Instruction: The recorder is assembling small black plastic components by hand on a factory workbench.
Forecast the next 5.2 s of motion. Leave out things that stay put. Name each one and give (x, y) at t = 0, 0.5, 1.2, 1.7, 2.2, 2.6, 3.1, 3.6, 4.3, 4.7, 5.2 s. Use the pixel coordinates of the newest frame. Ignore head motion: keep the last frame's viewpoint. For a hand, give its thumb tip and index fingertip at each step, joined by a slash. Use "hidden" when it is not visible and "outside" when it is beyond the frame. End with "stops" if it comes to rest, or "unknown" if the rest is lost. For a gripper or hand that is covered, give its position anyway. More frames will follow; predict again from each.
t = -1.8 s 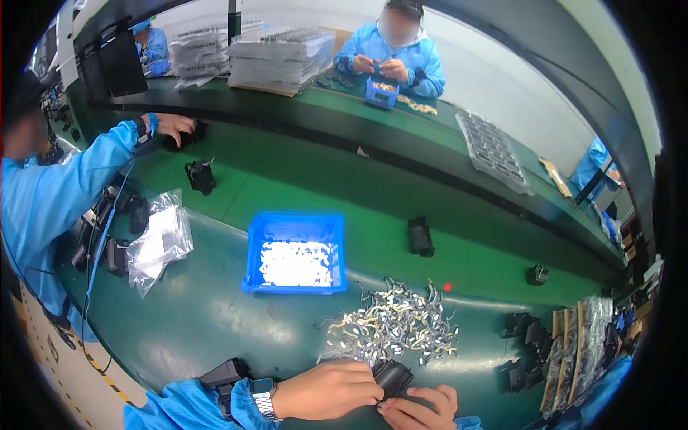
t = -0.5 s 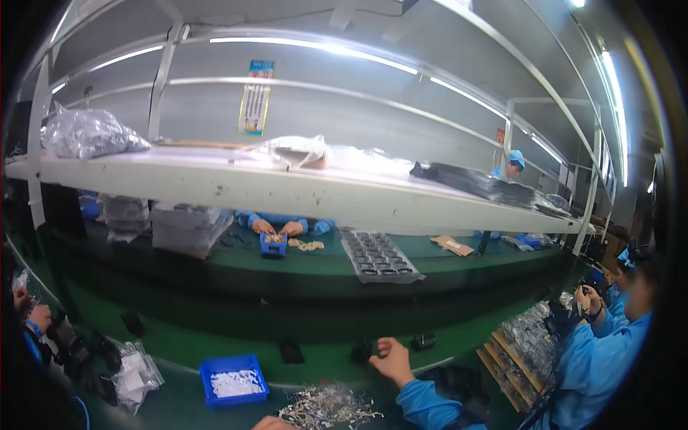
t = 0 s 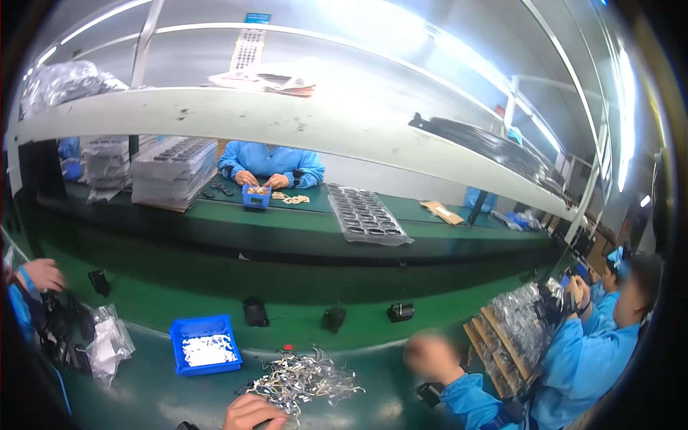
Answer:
black plastic housing: hidden outside outside outside outside outside outside outside (326, 429) (329, 429) (321, 429)
thin ribbon cable: hidden (297, 414) (297, 418) (308, 423) (304, 417) (315, 416) (307, 421) (347, 398) outside outside outside
left hand: (285, 418)/(283, 417) (280, 402)/(281, 398) (288, 416)/(289, 411) outside/(311, 427) (302, 422)/(299, 416) (221, 368)/(221, 366) (301, 424)/(298, 419) outside outside/(322, 419) outside/(322, 419) outside/(321, 421)
right hand: (407, 358)/(413, 346) outside/(312, 429) (322, 417)/(324, 410) outside/(309, 429) (307, 423)/(305, 419) (324, 423)/(324, 417) (313, 421)/(310, 415) (357, 405)/(360, 397) outside outside outside

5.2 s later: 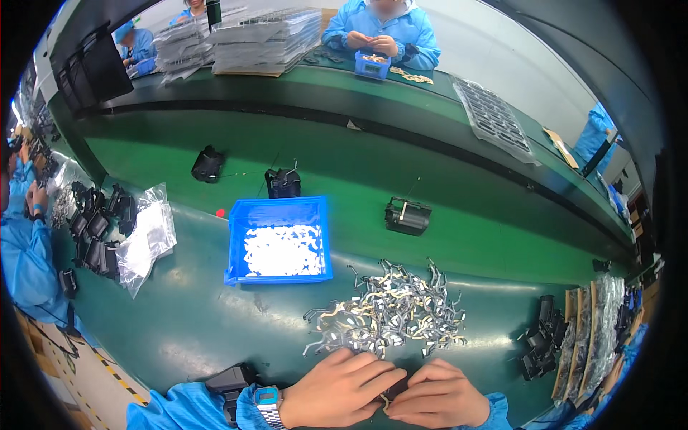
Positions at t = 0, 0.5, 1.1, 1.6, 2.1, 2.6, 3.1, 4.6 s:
black plastic housing: (398, 388) (399, 386) (404, 393) (404, 392) (411, 382) (404, 384) (404, 378) (395, 375)
thin ribbon cable: (385, 402) (383, 396) (377, 381) (375, 379) (387, 396) (381, 397) hidden hidden
left hand: (381, 403)/(400, 375) (368, 395)/(376, 386) (363, 386)/(367, 382) (366, 378)/(370, 361) (373, 402)/(386, 389) (373, 396)/(379, 390) (374, 399)/(376, 391) (377, 403)/(378, 394)
right hand: (396, 418)/(395, 411) (391, 413)/(392, 403) (389, 411)/(398, 391) (389, 410)/(398, 392) (390, 403)/(397, 390) (388, 406)/(387, 389) (389, 404)/(396, 397) (391, 408)/(396, 400)

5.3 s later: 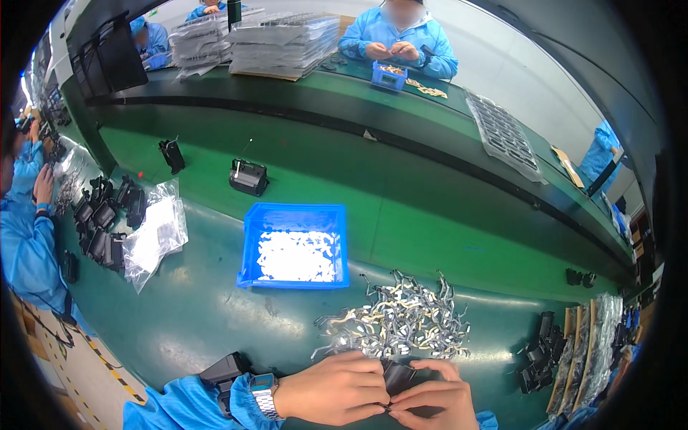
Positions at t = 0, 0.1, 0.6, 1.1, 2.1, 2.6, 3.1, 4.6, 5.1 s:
black plastic housing: (401, 382) (402, 382) (402, 383) (370, 406) (497, 239) stops
black plastic housing: hidden hidden hidden hidden (545, 322) (424, 384) (400, 411) stops
thin ribbon cable: hidden hidden hidden hidden hidden hidden (367, 369) (387, 377) (402, 377)
left hand: (379, 410)/(381, 403) (381, 409)/(382, 403) (387, 403)/(389, 396) (394, 393)/(401, 384) (380, 384)/(383, 380) (367, 348)/(374, 342) (355, 368)/(352, 362) (346, 340)/(358, 332) (390, 385)/(401, 375)
right hand: (394, 413)/(399, 406) (394, 412)/(400, 404) (402, 410)/(399, 404) (405, 406)/(401, 367) (540, 318)/(543, 311) (439, 381)/(434, 358) (393, 401)/(401, 383) (407, 378)/(410, 373) (403, 385)/(407, 379)

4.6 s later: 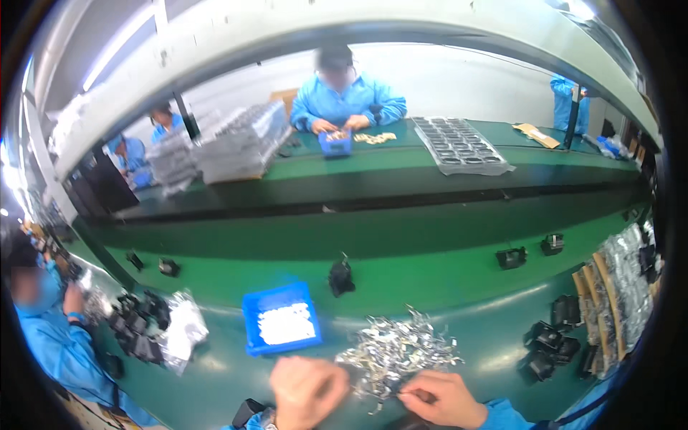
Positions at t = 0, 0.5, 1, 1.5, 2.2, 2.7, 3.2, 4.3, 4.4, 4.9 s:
thin ribbon cable: (385, 400) (399, 397) (416, 392) outside outside (391, 427) (391, 427) (387, 418) stops
left hand: (338, 377)/(342, 369) (389, 406)/(393, 395) outside/(403, 424) outside/(402, 403) outside/(404, 403) outside/(405, 403) outside/(399, 405) (374, 420)/(375, 416) (373, 417)/(375, 413) (373, 410)/(377, 406)
right hand: (403, 397)/(406, 393) (405, 404)/(405, 398) (424, 407)/(430, 398) outside outside outside outside/(397, 425) outside/(387, 408) outside/(387, 408) outside/(389, 411)

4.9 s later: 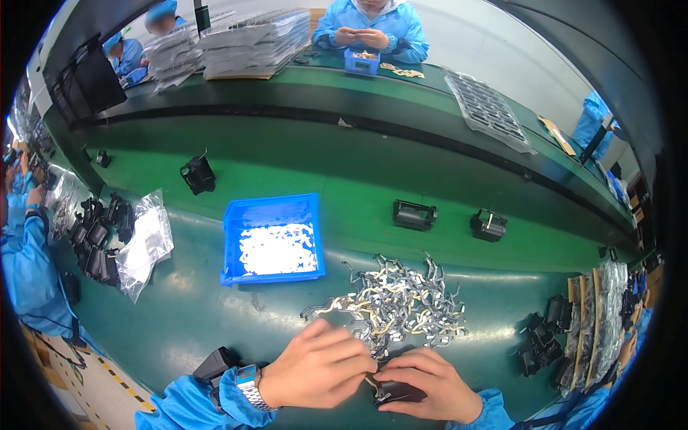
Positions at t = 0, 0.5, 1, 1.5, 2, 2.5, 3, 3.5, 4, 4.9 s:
black plastic housing: (399, 391) (400, 391) (398, 388) (399, 388) (393, 386) (397, 389) (391, 382) (387, 379) (383, 383) (487, 258)
left hand: (361, 374)/(368, 370) (363, 384)/(366, 380) (359, 375)/(370, 370) (358, 380)/(365, 372) (367, 380)/(371, 373) (367, 399)/(372, 388) (370, 408)/(375, 397) (374, 408)/(376, 398) (380, 402)/(380, 392) (360, 367)/(364, 352)
right hand: (380, 408)/(378, 377) (377, 408)/(381, 374) (378, 408)/(383, 370) (383, 405)/(384, 380) (378, 400)/(384, 390) (379, 409)/(381, 396) (388, 412)/(394, 400) (387, 415)/(393, 405) (393, 406)/(400, 402) (427, 277)/(448, 233)

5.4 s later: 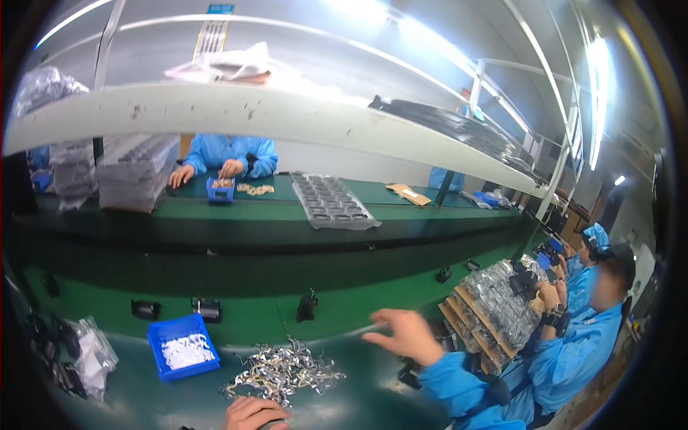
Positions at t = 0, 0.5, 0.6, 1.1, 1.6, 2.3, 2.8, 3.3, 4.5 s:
black plastic housing: hidden (367, 359) (335, 383) (305, 429) (307, 429) (307, 429) (307, 429) (307, 429) (291, 428)
thin ribbon cable: hidden hidden hidden (282, 411) (285, 410) (297, 409) (295, 407) (289, 411) hidden
left hand: (285, 423)/(283, 417) (277, 413)/(277, 410) (270, 398)/(271, 395) (280, 417)/(272, 413) (282, 407)/(278, 404) (295, 418)/(291, 410) (294, 413)/(292, 409) (203, 367)/(205, 360) outside/(290, 421)
right hand: (365, 338)/(374, 317) (365, 377)/(358, 367) (344, 399)/(334, 393) outside (307, 409)/(302, 399) (300, 410)/(300, 408) (300, 414)/(297, 409) (301, 411)/(298, 407) (321, 414)/(318, 411)

